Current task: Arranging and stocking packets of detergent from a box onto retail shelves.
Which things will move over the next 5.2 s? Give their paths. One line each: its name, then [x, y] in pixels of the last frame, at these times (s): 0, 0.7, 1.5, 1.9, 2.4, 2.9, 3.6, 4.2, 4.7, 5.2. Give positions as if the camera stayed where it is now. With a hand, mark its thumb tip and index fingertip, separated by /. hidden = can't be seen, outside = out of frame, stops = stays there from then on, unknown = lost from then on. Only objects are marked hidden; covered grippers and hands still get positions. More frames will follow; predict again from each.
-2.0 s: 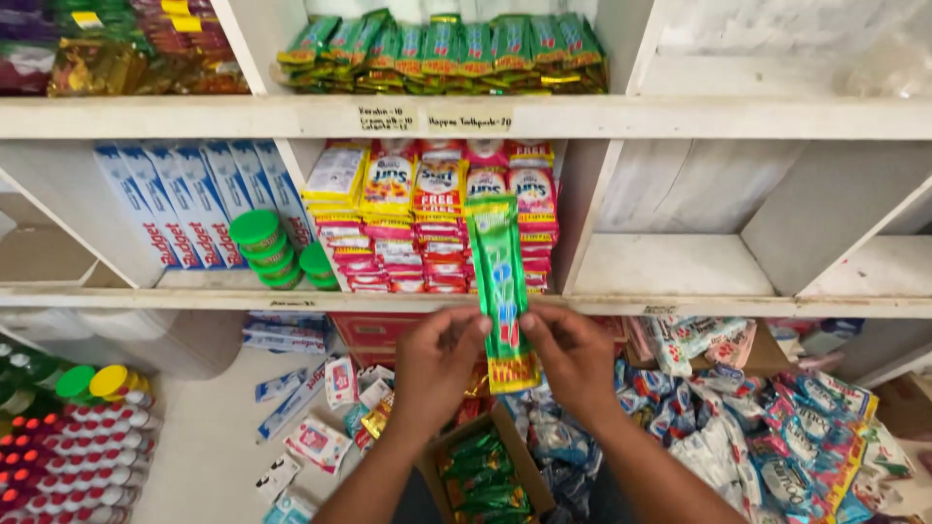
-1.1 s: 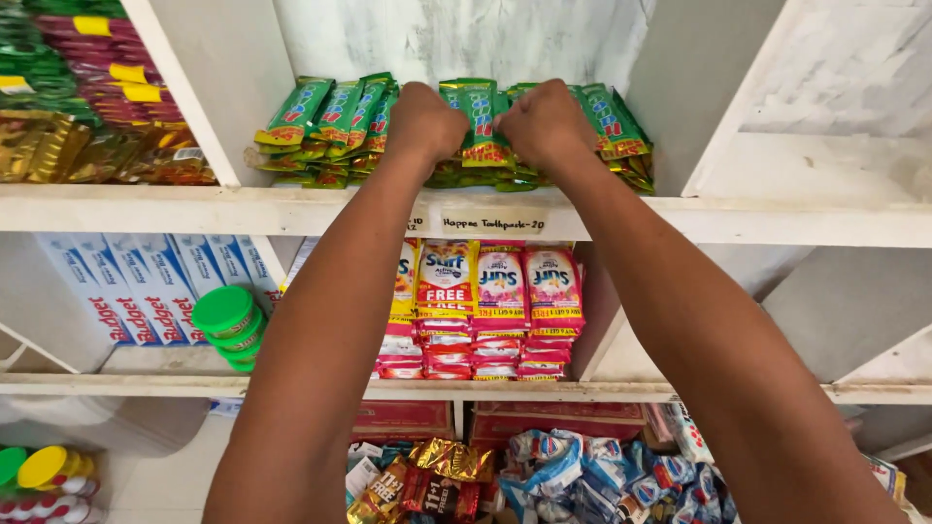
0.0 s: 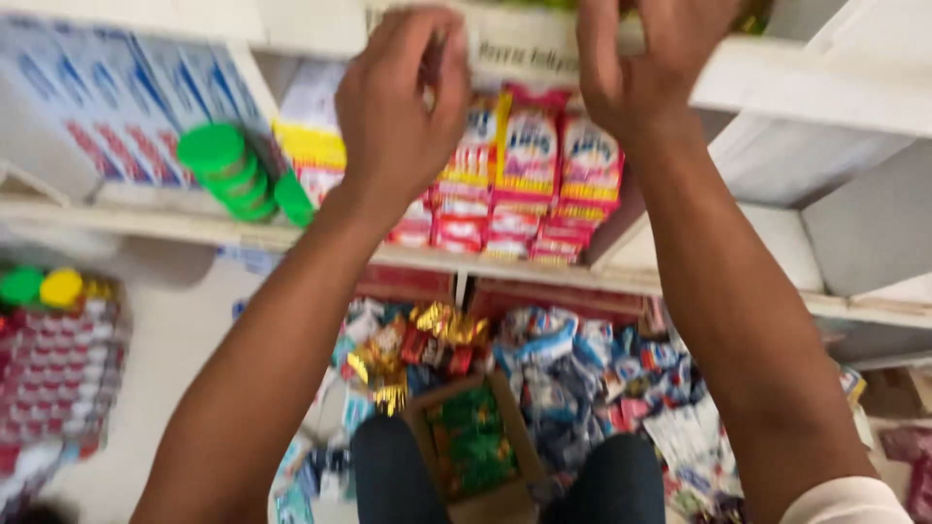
strip of green toothpaste sachets: hidden hidden hidden [442, 475] [505, 506] outside outside outside outside outside
left hand: [455, 42]/[447, 35] [382, 442]/[373, 452] [382, 441]/[370, 451] [380, 429]/[371, 439] [460, 506]/[446, 421] outside outside outside outside outside

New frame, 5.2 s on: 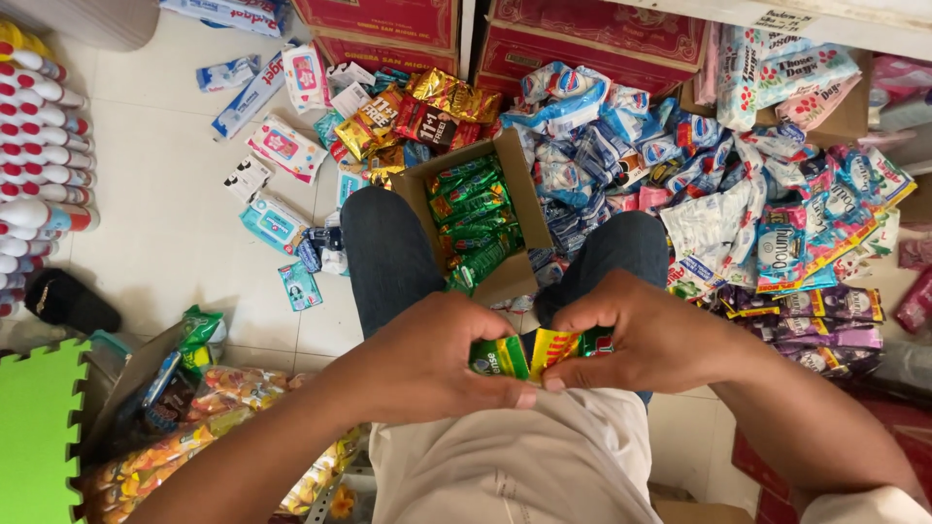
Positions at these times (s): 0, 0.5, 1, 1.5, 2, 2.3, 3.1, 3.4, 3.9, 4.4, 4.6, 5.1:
green Hapee toothpaste sachet: [574, 346] [597, 307] [592, 280] [555, 297] [592, 294] [581, 271] [538, 201] [504, 175] [546, 181] [587, 155] [573, 84] outside
strip of green toothpaste sachets: [492, 354] [461, 329] [293, 339] [414, 273] stops
left hand: [529, 390]/[496, 374] [493, 371]/[477, 366] [44, 410]/[75, 396] [280, 349]/[275, 325] [568, 348]/[583, 332] [566, 327]/[576, 302] [525, 228]/[526, 208] [481, 178]/[455, 167] [482, 183]/[463, 157] [512, 209]/[530, 185] [542, 155]/[548, 116] outside
right hand: [554, 388]/[557, 374] [575, 352]/[570, 337] [590, 283]/[575, 271] [585, 257]/[584, 249] [652, 220]/[656, 218] [597, 228]/[586, 224] [550, 207]/[538, 187] [539, 225]/[532, 205] [598, 210]/[601, 186] [636, 138]/[650, 74] [600, 135]/[597, 102] outside

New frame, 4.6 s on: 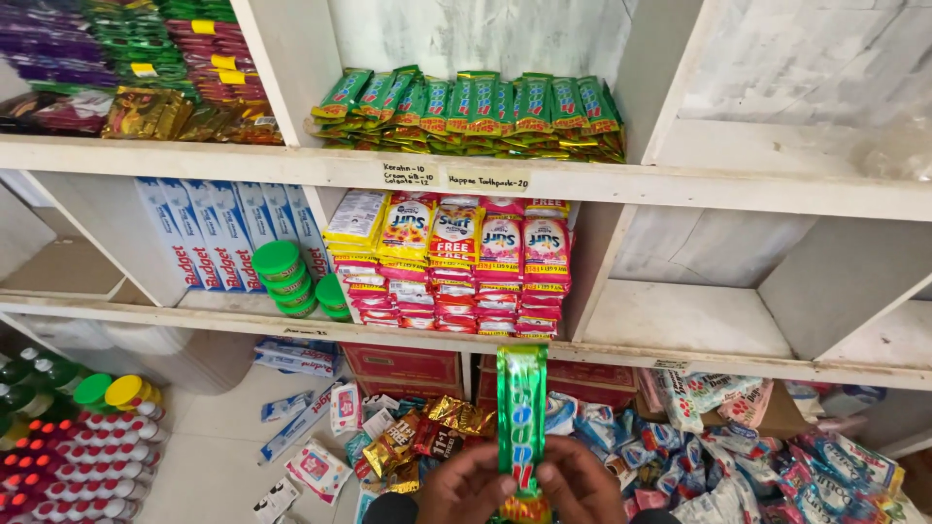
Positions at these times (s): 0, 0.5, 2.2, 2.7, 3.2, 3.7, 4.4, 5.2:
green Hapee toothpaste sachet: [521, 429] [509, 245] hidden hidden hidden hidden hidden hidden
left hand: [506, 482]/[509, 451] [491, 292]/[498, 266] unknown
right hand: [547, 464]/[542, 439] [522, 290]/[525, 267] unknown

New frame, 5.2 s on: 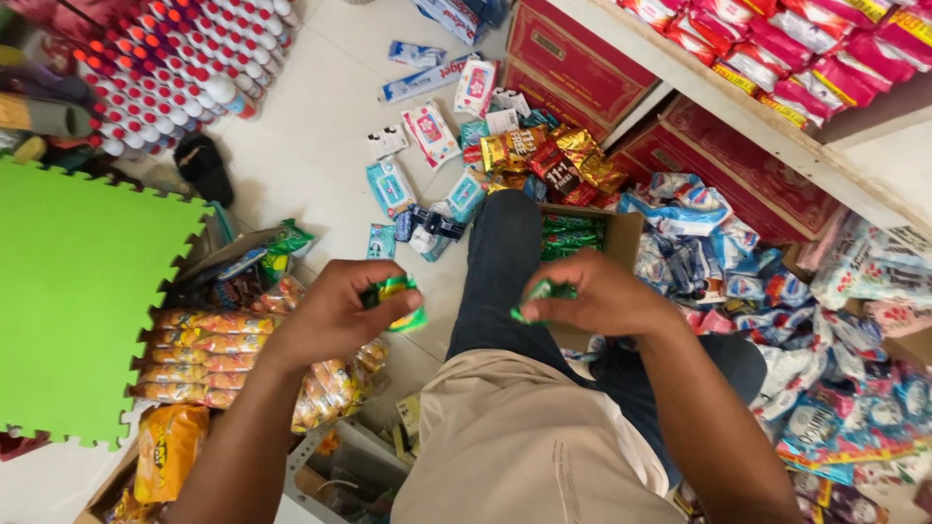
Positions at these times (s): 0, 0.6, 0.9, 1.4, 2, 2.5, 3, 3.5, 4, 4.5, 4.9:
green Hapee toothpaste sachet: [396, 301] [374, 336] [382, 356] [568, 247] [613, 242] [607, 273] [756, 250] [732, 252] [705, 252] [677, 259] [704, 244]
strip of green toothpaste sachets: [542, 297] [421, 272] [494, 270] stops
left hand: [433, 309]/[423, 311] [370, 273]/[366, 286] [391, 273]/[399, 299] [519, 165]/[585, 152] [606, 173]/[649, 177] [592, 186]/[695, 229] [706, 272]/[736, 181] [667, 229]/[736, 146] [724, 261]/[694, 123] [744, 175]/[754, 163] [785, 155]/[796, 134]
right hand: [522, 320]/[522, 314] [535, 246]/[530, 229] [543, 269]/[540, 260] [561, 284]/[569, 260] [627, 278]/[637, 268] [639, 280]/[675, 213] [790, 318]/[795, 194] [757, 289]/[804, 180] [678, 285]/[698, 246] [661, 304]/[670, 273] [693, 271]/[693, 244]

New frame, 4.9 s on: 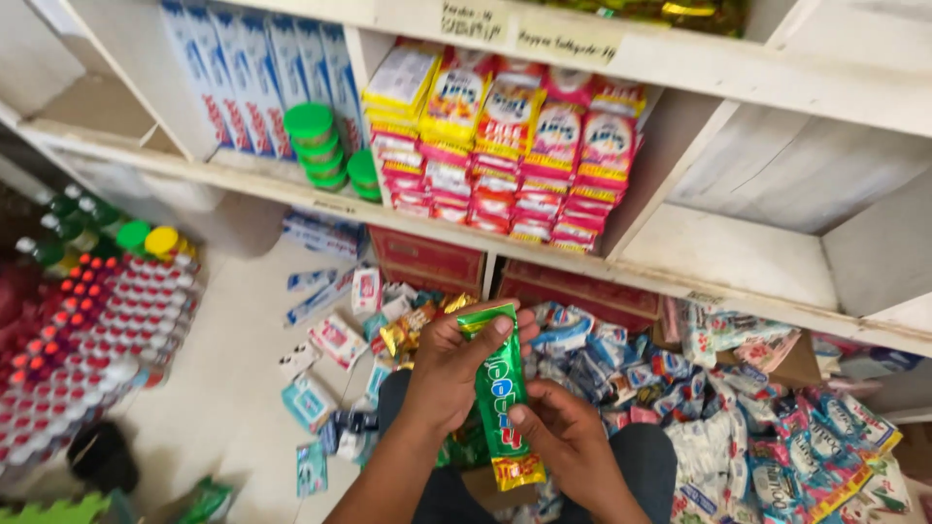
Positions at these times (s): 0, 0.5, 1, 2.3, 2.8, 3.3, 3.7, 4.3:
green Hapee toothpaste sachet: [502, 393] [541, 186] outside hidden hidden hidden hidden hidden
strip of green toothpaste sachets: [406, 460] [406, 460] [406, 460] [406, 460] [406, 460] [418, 455] [391, 466] outside
left hand: [502, 323]/[514, 301] [528, 219]/[526, 187] outside [380, 117]/[376, 85] [354, 469]/[365, 435] [367, 471]/[365, 426] [366, 517]/[351, 487] outside
right hand: [515, 413]/[509, 390] [552, 187]/[551, 173] outside unknown

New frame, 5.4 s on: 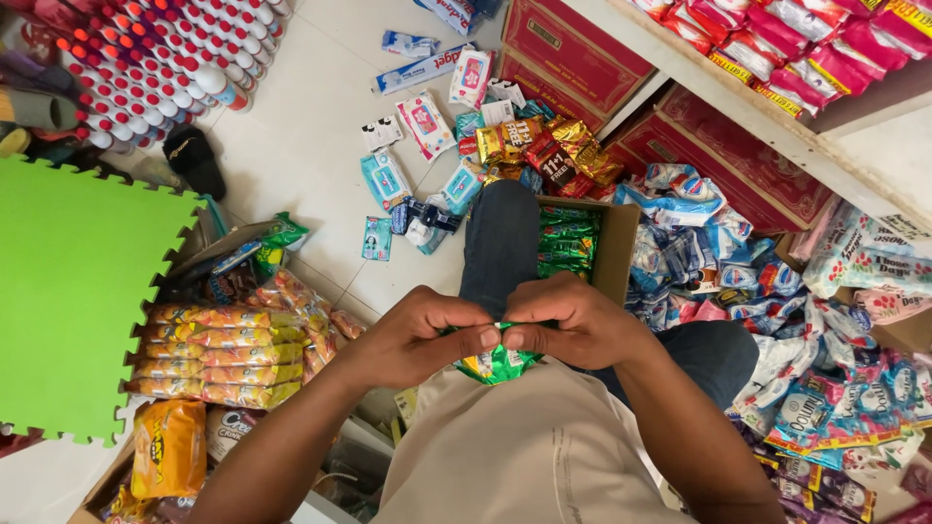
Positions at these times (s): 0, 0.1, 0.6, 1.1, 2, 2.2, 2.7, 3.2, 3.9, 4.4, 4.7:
green Hapee toothpaste sachet: hidden hidden [461, 314] [498, 327] [453, 298] [501, 278] [574, 243] [599, 249] [713, 257] [718, 274] [712, 266]
strip of green toothpaste sachets: [495, 358] [499, 354] [542, 309] [514, 262] [508, 265] [535, 263] stops
left hand: [490, 341]/[471, 359] [489, 337]/[479, 354] [485, 325]/[473, 326] [528, 321]/[512, 312] [419, 222]/[436, 252] [429, 177]/[480, 208] [575, 207]/[589, 198] [573, 204]/[595, 201] [630, 291]/[651, 252] [685, 322]/[684, 315] [671, 320]/[674, 313]
right hand: [509, 345]/[513, 340] [512, 338]/[516, 335] [527, 335]/[523, 328] [489, 285]/[480, 268] [539, 266]/[540, 246] [532, 292]/[522, 285] [587, 286]/[589, 283] [633, 286]/[641, 277] [761, 250]/[748, 229] [778, 243]/[751, 235] [789, 234]/[751, 236]

